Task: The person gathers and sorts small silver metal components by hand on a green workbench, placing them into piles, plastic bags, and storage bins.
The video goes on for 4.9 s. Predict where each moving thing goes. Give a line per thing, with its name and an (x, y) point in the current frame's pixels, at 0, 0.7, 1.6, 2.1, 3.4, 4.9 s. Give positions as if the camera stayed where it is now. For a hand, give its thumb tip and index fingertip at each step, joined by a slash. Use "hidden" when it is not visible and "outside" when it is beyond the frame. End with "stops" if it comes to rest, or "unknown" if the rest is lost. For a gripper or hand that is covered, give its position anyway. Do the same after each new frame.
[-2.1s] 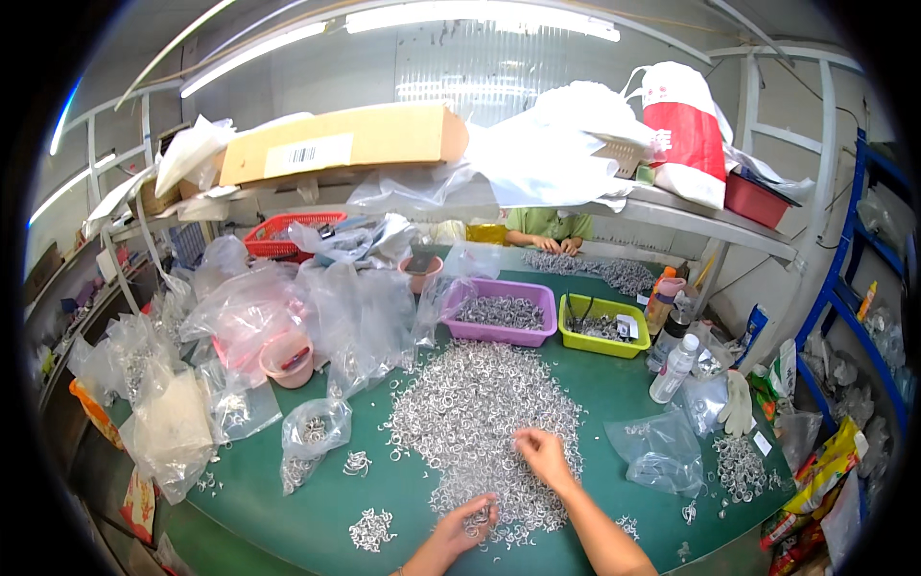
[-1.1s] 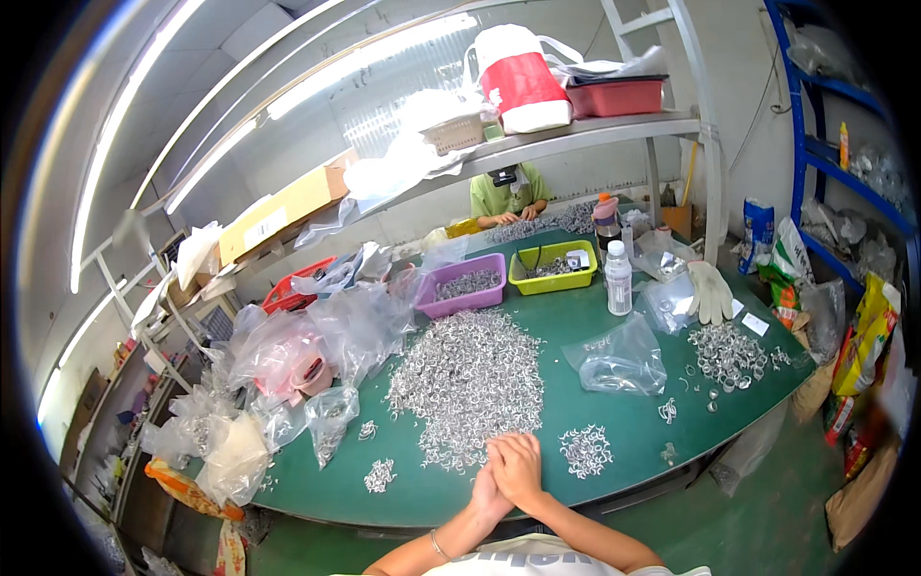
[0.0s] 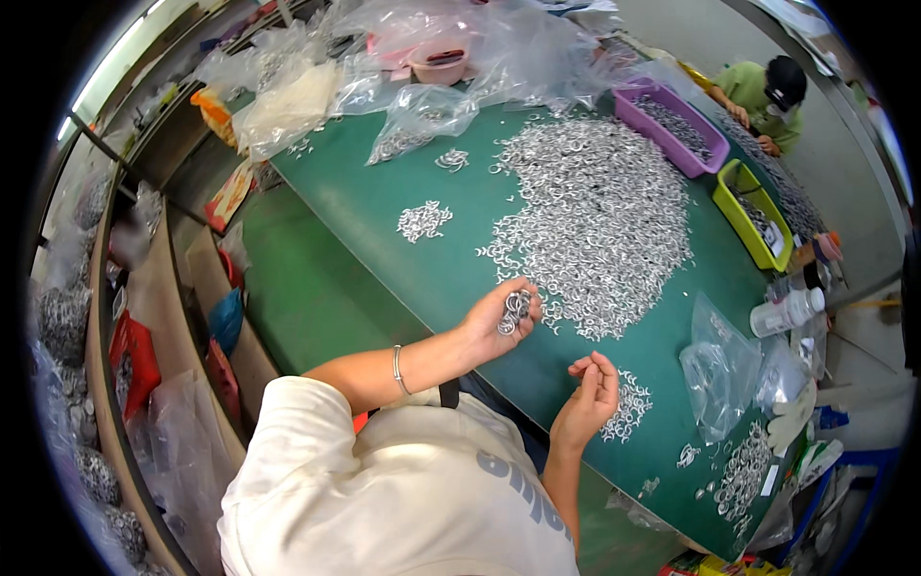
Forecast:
handful of silver metal rings: (514, 311) (556, 321) (530, 246) (432, 120) hidden hidden
left hand: (522, 276)/(529, 290) (549, 293)/(574, 291) (530, 219)/(536, 223) (414, 103)/(414, 106) (542, 277)/(567, 256) (529, 317)/(564, 312)
right hand: (592, 367)/(591, 353) (586, 306)/(575, 284) (567, 298)/(585, 270) (564, 307)/(572, 291) (570, 294)/(598, 264) (603, 327)/(610, 318)

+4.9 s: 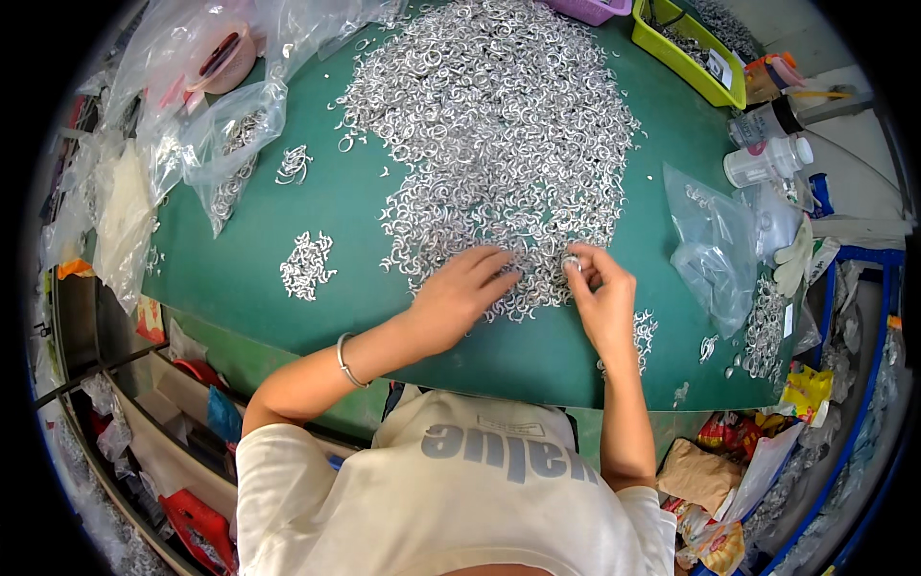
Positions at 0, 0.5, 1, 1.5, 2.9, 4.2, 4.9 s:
handful of silver metal rings: hidden hidden (501, 342) (516, 341) hidden (430, 217) (454, 210)
left hand: (480, 297)/(516, 273) (483, 282)/(501, 277) (514, 329)/(531, 318) (522, 318)/(548, 317) (482, 330)/(485, 313) (434, 191)/(455, 186) (446, 186)/(465, 177)
right hand: (569, 267)/(572, 253) (562, 274)/(562, 261) (572, 277)/(574, 263) (554, 272)/(553, 250) (504, 282)/(501, 245) (480, 178)/(481, 139) (474, 187)/(469, 160)

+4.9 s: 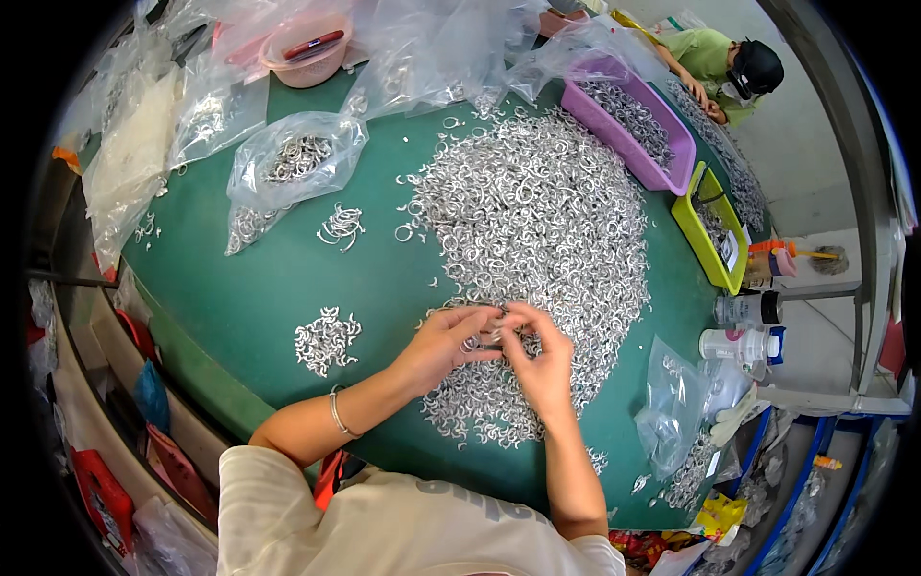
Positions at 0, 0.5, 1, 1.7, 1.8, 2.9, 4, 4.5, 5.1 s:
handful of silver metal rings: (482, 338) (470, 337) (469, 336) (467, 340) (468, 341) (456, 342) (465, 348) (470, 351) (468, 362)
left hand: (485, 317)/(499, 310) (480, 310)/(496, 315) (479, 315)/(496, 309) (474, 293)/(514, 307) (473, 294)/(515, 306) (468, 303)/(490, 326) (483, 311)/(505, 320) (483, 316)/(498, 338) (497, 329)/(488, 365)
right hand: (508, 326)/(515, 303) (518, 308)/(525, 282) (528, 272)/(539, 248) (539, 292)/(546, 269) (541, 293)/(548, 269) (535, 313)/(542, 291) (528, 276)/(538, 250) (486, 252)/(498, 219) (503, 286)/(514, 246)

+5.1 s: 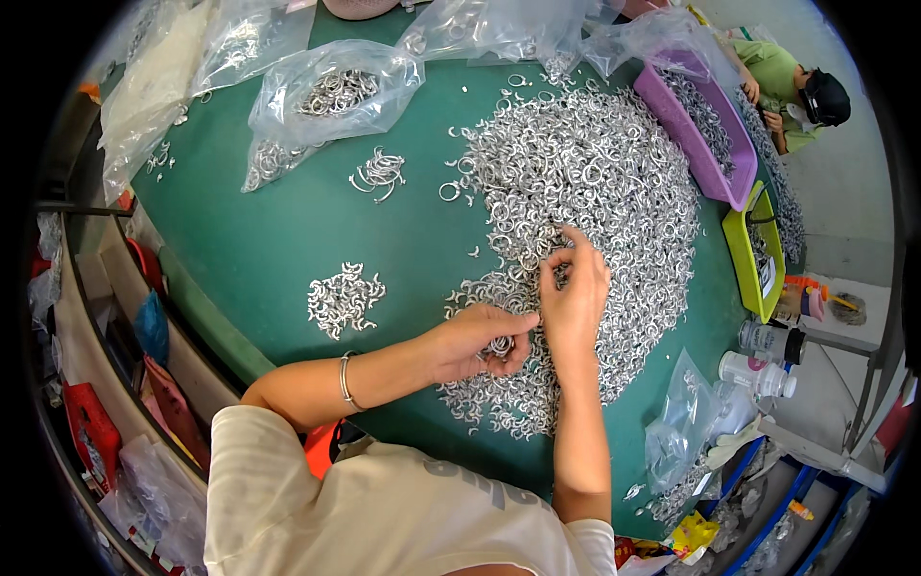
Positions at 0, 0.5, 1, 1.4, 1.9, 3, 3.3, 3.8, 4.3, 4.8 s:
handful of silver metal rings: (498, 346) (497, 349) (502, 358) (498, 333) (501, 343) (503, 353) (506, 340) (509, 361) (508, 357) (503, 348)
left hand: (535, 314)/(519, 352) (536, 322)/(544, 345) (542, 323)/(550, 355) (517, 284)/(541, 304) (527, 316)/(547, 324) (538, 314)/(534, 347) (527, 290)/(548, 325) (540, 342)/(560, 347) (536, 331)/(553, 344) (531, 298)/(555, 311)
right hand: (546, 267)/(567, 228) (572, 275)/(591, 240) (509, 249)/(507, 203) (534, 297)/(534, 244) (540, 253)/(553, 210) (520, 243)/(517, 212) (557, 271)/(562, 244) (520, 265)/(513, 227) (533, 240)/(540, 202) (571, 283)/(577, 257)

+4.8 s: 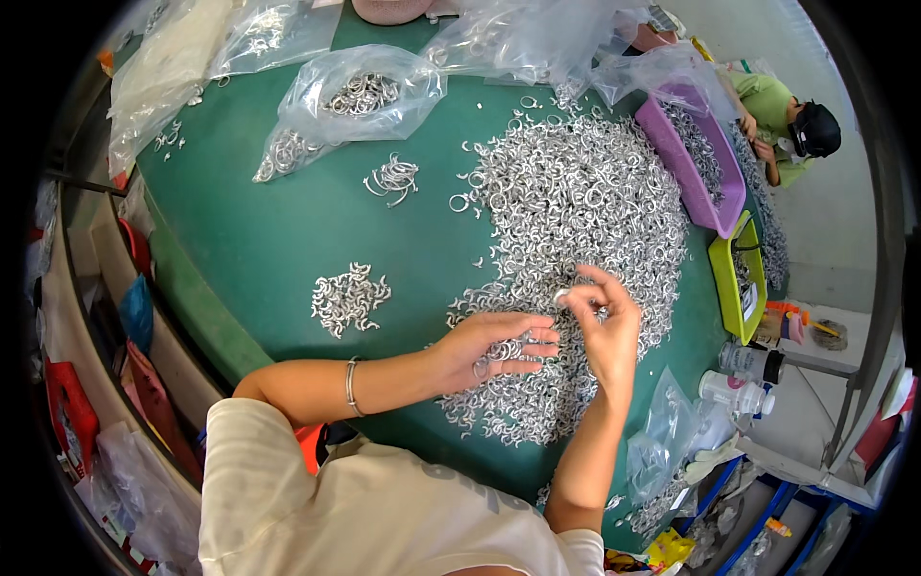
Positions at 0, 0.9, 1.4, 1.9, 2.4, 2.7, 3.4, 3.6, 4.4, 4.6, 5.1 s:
handful of silver metal rings: (499, 356) (498, 352) (494, 350) (499, 355) (490, 361) (487, 361) (489, 353) (487, 352) (486, 354) (494, 359) (489, 373)
left hand: (529, 309)/(550, 323) (526, 312)/(521, 352) (523, 310)/(515, 352) (520, 327)/(539, 337) (515, 338)/(534, 344) (519, 346)/(539, 335) (513, 313)/(512, 347) (511, 313)/(509, 345) (512, 322)/(515, 347) (522, 320)/(539, 333) (520, 350)/(535, 353)
right hand: (567, 298)/(573, 273) (564, 242)/(594, 217) (591, 285)/(612, 266) (581, 287)/(609, 257) (608, 248)/(635, 226) (564, 215)/(602, 176) (602, 264)/(645, 237) (556, 284)/(602, 245) (583, 288)/(605, 263) (551, 345)/(568, 312) (576, 333)/(598, 308)

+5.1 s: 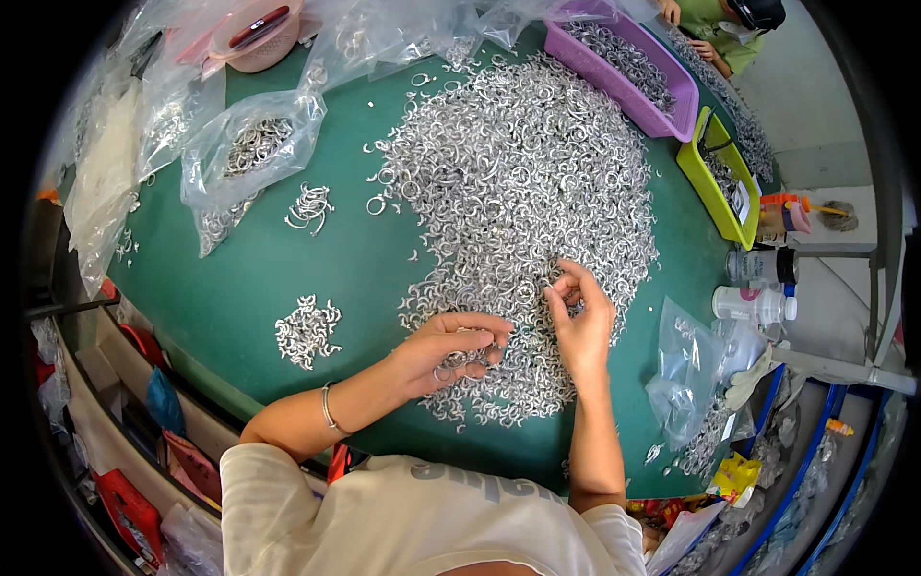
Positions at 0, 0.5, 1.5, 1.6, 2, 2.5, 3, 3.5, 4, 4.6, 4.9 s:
handful of silver metal rings: (462, 361) (468, 366) (472, 357) (473, 359) (470, 370) (464, 375) (471, 359) (473, 372) (469, 361) (445, 335) (286, 135)
left hand: (485, 330)/(507, 328) (491, 337)/(510, 345) (485, 323)/(513, 332) (487, 325)/(516, 333) (496, 358)/(510, 350) (491, 353)/(506, 358) (477, 311)/(508, 337) (486, 318)/(518, 352) (484, 317)/(501, 345) (457, 295)/(470, 298) (265, 127)/(272, 111)
right hand: (548, 293)/(562, 260) (526, 303)/(539, 271) (515, 353)/(520, 331) (517, 358)/(518, 337) (507, 302)/(519, 266) (526, 305)/(533, 277) (506, 343)/(507, 309) (516, 293)/(520, 272) (540, 360)/(544, 341) (515, 402)/(513, 397) (514, 412)/(508, 408)

